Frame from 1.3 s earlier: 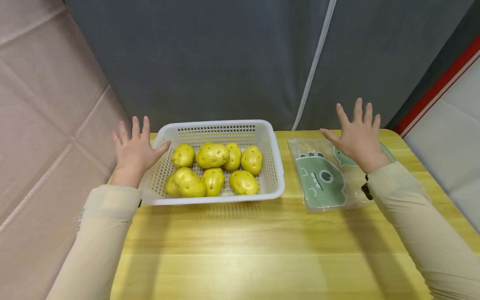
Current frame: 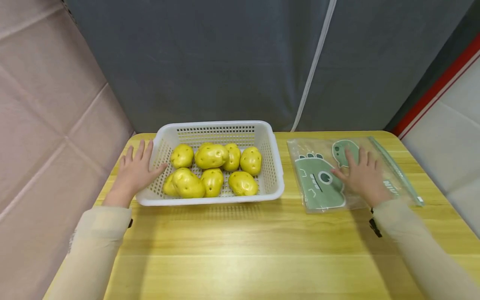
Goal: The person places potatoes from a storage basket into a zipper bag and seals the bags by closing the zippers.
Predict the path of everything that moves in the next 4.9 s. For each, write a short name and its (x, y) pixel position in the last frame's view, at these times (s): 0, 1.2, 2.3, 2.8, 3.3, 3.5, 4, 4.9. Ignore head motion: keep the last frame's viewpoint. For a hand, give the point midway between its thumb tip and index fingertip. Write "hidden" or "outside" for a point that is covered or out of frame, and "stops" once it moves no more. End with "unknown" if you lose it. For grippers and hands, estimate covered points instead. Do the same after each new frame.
right hand: (341, 158) (338, 176) (337, 175) (337, 177) (338, 179) (338, 179) (339, 183) (339, 186)

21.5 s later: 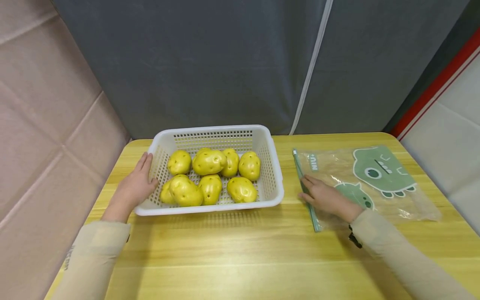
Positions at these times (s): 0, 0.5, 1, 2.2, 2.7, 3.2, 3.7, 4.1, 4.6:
clear zipper bag with green dinosaur print: (360, 185) (362, 181) (365, 174) (355, 159) (355, 153) (353, 153) (351, 154) stops
left hand: (151, 166) (151, 166) (151, 166) (151, 166) (151, 166) (152, 165) (153, 159) (171, 151) (197, 149)
right hand: (302, 187) (313, 177) (327, 167) (346, 152) (343, 146) (335, 149) (331, 152) (329, 154) (328, 155)

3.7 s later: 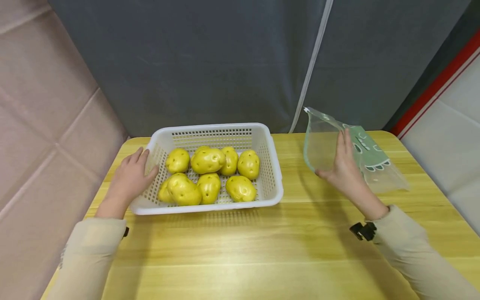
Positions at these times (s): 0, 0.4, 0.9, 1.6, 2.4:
left hand: (151, 158) (169, 149) (195, 147) (209, 143) (221, 157)

